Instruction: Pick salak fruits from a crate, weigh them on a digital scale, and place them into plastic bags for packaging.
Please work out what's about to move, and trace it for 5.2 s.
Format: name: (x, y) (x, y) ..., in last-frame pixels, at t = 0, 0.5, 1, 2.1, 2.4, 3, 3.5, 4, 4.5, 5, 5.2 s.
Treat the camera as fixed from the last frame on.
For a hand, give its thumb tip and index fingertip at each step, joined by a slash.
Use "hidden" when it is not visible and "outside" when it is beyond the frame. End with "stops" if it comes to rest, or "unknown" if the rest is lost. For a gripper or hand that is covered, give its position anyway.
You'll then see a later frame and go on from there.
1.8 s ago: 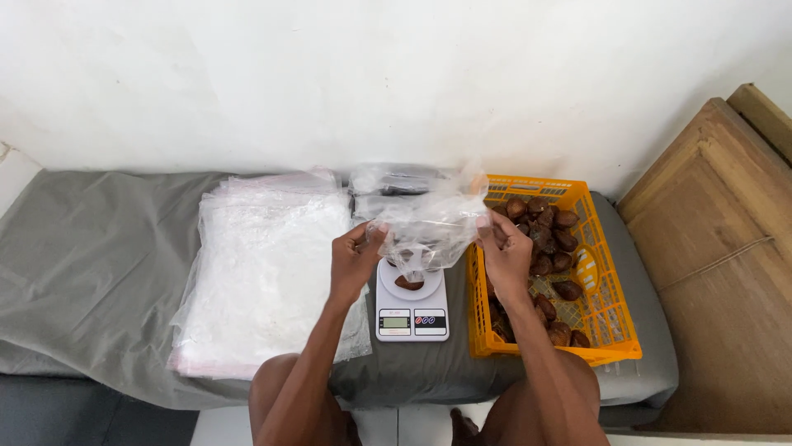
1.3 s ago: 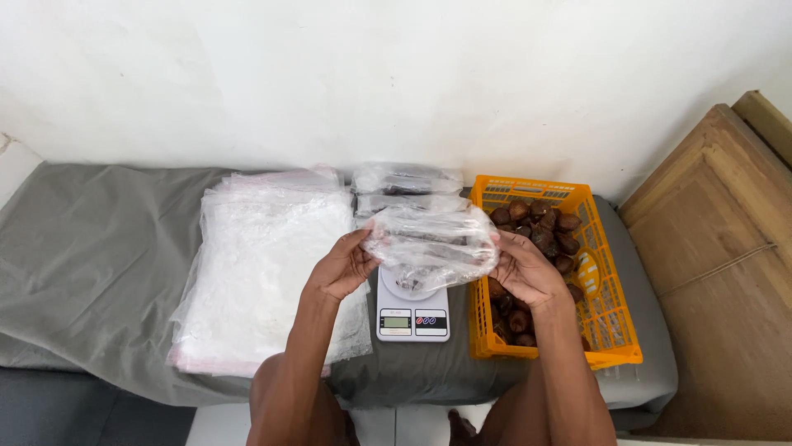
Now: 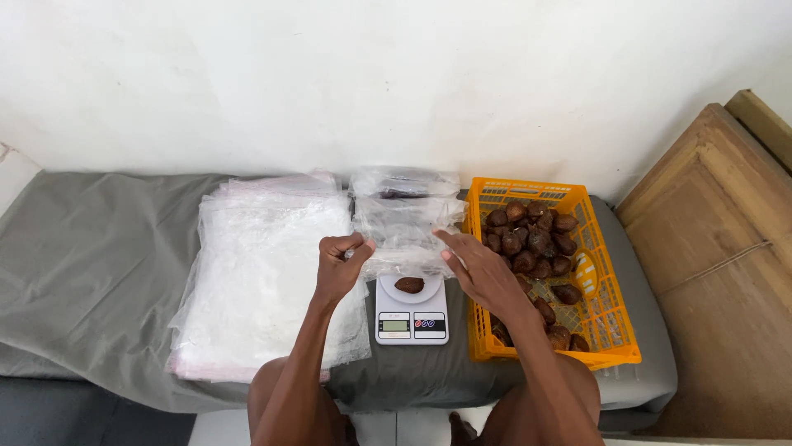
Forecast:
clear plastic bag: (405, 248) (419, 226) (427, 228) (431, 222) (424, 217) (438, 212) (434, 219) (427, 234) (425, 243) (426, 249) (427, 252)
left hand: (373, 243)/(367, 265) (360, 224)/(354, 245) (375, 224)/(365, 194) (387, 241)/(378, 202) (359, 232)/(353, 201) (372, 235)/(367, 212) (377, 229)/(368, 210) (375, 229)/(377, 225) (366, 228)/(372, 234) (359, 228)/(366, 230) (356, 234)/(363, 231)
right hand: (443, 254)/(433, 228) (458, 238)/(489, 199) (460, 245)/(508, 193) (471, 235)/(500, 196) (483, 231)/(497, 206) (503, 242)/(510, 237) (496, 219)/(503, 207) (483, 224)/(482, 214) (484, 238)/(474, 236) stops

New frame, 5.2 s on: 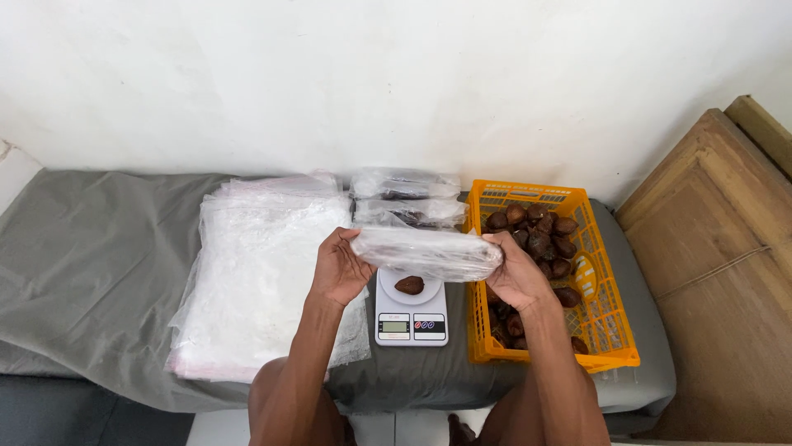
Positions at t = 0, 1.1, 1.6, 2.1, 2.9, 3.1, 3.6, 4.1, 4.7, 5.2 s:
clear plastic bag: (427, 253) (427, 225) (420, 226) (405, 226) (402, 245) (408, 241) (425, 231) (423, 245) (417, 249) (388, 209)
left hand: (357, 234)/(364, 231) (360, 227)/(361, 230) (346, 231)/(352, 228) (335, 219)/(339, 215) (337, 226)/(338, 228) (339, 227)/(341, 227) (351, 226)/(365, 218) (389, 258)/(379, 232) (373, 254)/(387, 234) (342, 229)/(340, 195)
right hand: (485, 237)/(475, 240) (476, 235)/(479, 223) (483, 242)/(470, 225) (474, 236)/(472, 221) (469, 248)/(453, 227) (450, 254)/(463, 216) (470, 239)/(494, 201) (473, 238)/(477, 218) (454, 263)/(443, 240) (430, 258)/(428, 245)

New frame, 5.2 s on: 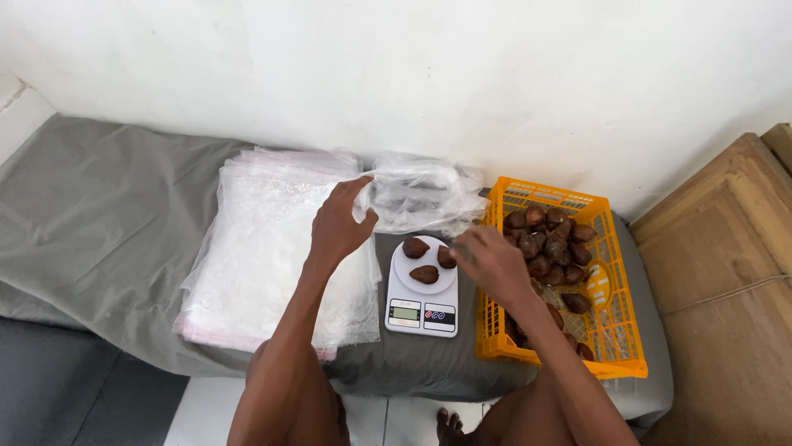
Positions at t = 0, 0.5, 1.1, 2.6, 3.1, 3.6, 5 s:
clear plastic bag: (418, 198) (423, 201) (434, 222) (403, 190) (415, 202) (420, 230) (415, 241)
brown salak fruit: (424, 275) (420, 273) (430, 260) (376, 203) (383, 212) (390, 230) (384, 235)
brown salak fruit: (445, 256) (445, 256) (445, 256) (445, 256) (444, 259) (418, 285) (406, 245)
left hand: (370, 214)/(372, 179) (382, 216)/(381, 179) (400, 235)/(399, 196) (368, 209)/(360, 171) (377, 220)/(375, 181) (386, 234)/(391, 196) (381, 241)/(388, 203)
right hand: (454, 252)/(454, 239) (432, 287)/(428, 267) (432, 282)/(434, 253) (447, 247)/(451, 249) (439, 270)/(449, 255) (423, 298)/(425, 278) (461, 240)/(459, 233)

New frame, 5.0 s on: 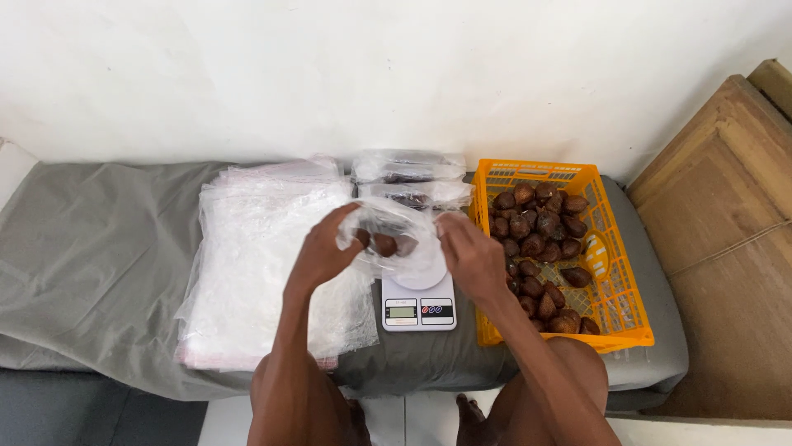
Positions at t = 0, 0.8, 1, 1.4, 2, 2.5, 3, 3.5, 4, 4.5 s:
clear plastic bag: (394, 239) (359, 240) (369, 241) (382, 243) (390, 251) (394, 248) (390, 240) (413, 244) (415, 244) (421, 237)
brown salak fruit: (360, 238) (332, 239) (341, 241) (358, 242) (367, 247) (374, 250) (369, 244) (384, 250) (384, 251) (396, 243)
brown salak fruit: (385, 244) (358, 246) (374, 247) (386, 252) (387, 256) (388, 257) (389, 255) (411, 252) (410, 255) (418, 249)
brown salak fruit: (406, 245) (413, 249) (426, 251) (423, 236) (400, 264) (403, 261) (406, 254) (438, 247) (439, 252) (440, 244)
left hand: (359, 244)/(362, 205) (332, 242)/(331, 206) (342, 243)/(342, 208) (361, 244)/(362, 212) (377, 254)/(385, 217) (374, 252)/(379, 214) (362, 243)/(368, 204) (371, 251)/(367, 224) (368, 238)/(360, 236) (383, 227)/(378, 227)
right hand: (440, 231)/(438, 224) (419, 264)/(408, 248) (424, 265)/(424, 237) (416, 252)/(424, 224) (390, 272)/(398, 256) (408, 260)/(410, 255) (420, 255)/(423, 247) (450, 238)/(451, 239) (450, 232)/(455, 235) (461, 234)/(462, 231)

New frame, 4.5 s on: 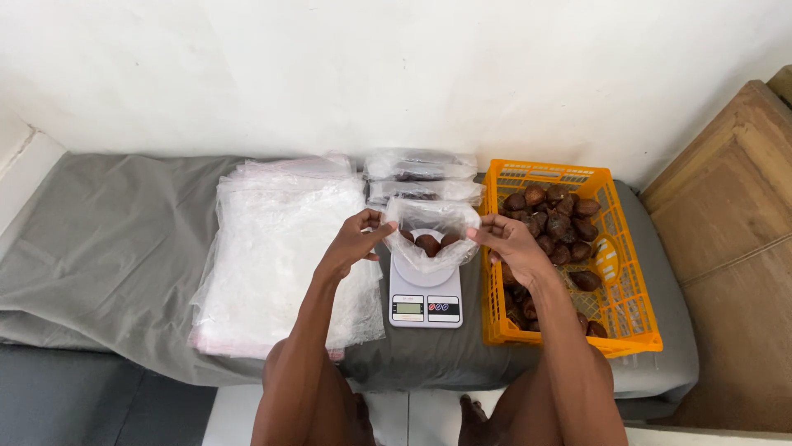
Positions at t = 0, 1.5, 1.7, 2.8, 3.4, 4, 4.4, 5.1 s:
brown salak fruit: (406, 239) hidden hidden (397, 263) (398, 257) stops
brown salak fruit: (427, 245) (420, 263) (421, 257) (424, 263) stops
brown salak fruit: (449, 242) hidden hidden (450, 261) stops
left hand: (393, 223)/(389, 223) (400, 236)/(390, 233) (400, 227)/(396, 225) (363, 220)/(359, 225) (390, 211)/(379, 222) (393, 226)/(386, 224) (359, 220)/(357, 212) (365, 211)/(364, 211)
right hand: (470, 232)/(471, 230) (469, 229)/(474, 232) (473, 227)/(472, 230) (497, 233)/(500, 230) (480, 232)/(486, 232) (469, 245)/(480, 246) (508, 222)/(513, 218) (500, 220)/(500, 218)

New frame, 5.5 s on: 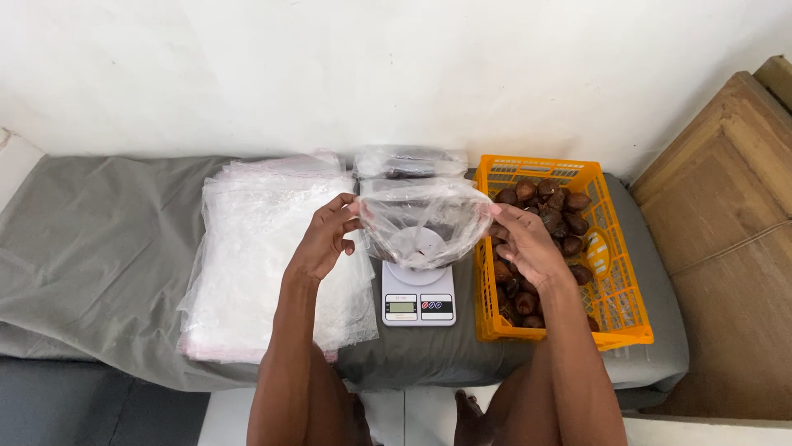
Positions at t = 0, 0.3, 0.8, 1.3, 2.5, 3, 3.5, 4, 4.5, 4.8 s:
brown salak fruit: (390, 253) (387, 258) (384, 259) (388, 264) (383, 277) (375, 301) (384, 272) (387, 276) (389, 278) (384, 288)
brown salak fruit: (417, 256) (416, 260) (412, 261) (413, 266) (413, 276) (408, 299) (415, 272) (416, 274) (418, 276) (416, 288)
brown salak fruit: (443, 253) (442, 256) (438, 260) (440, 263) (441, 273) (437, 296) (440, 270) (443, 269) (443, 271) (444, 285)
left hand: (355, 208)/(362, 204) (366, 225)/(357, 219) (334, 217)/(327, 209) (339, 197)/(349, 201) (331, 222)/(324, 219) (322, 171)/(328, 177) (329, 206)/(333, 196) (316, 193)/(319, 193) (328, 193)/(328, 194) (328, 181)/(334, 179)
right hand: (489, 210)/(482, 209) (491, 229)/(492, 224) (513, 214)/(516, 206) (500, 210)/(501, 214) (535, 216)/(541, 211) (535, 191)/(522, 179) (518, 191)/(517, 193) (536, 194)/(529, 187) (532, 190)/(526, 181) (544, 174)/(537, 164)

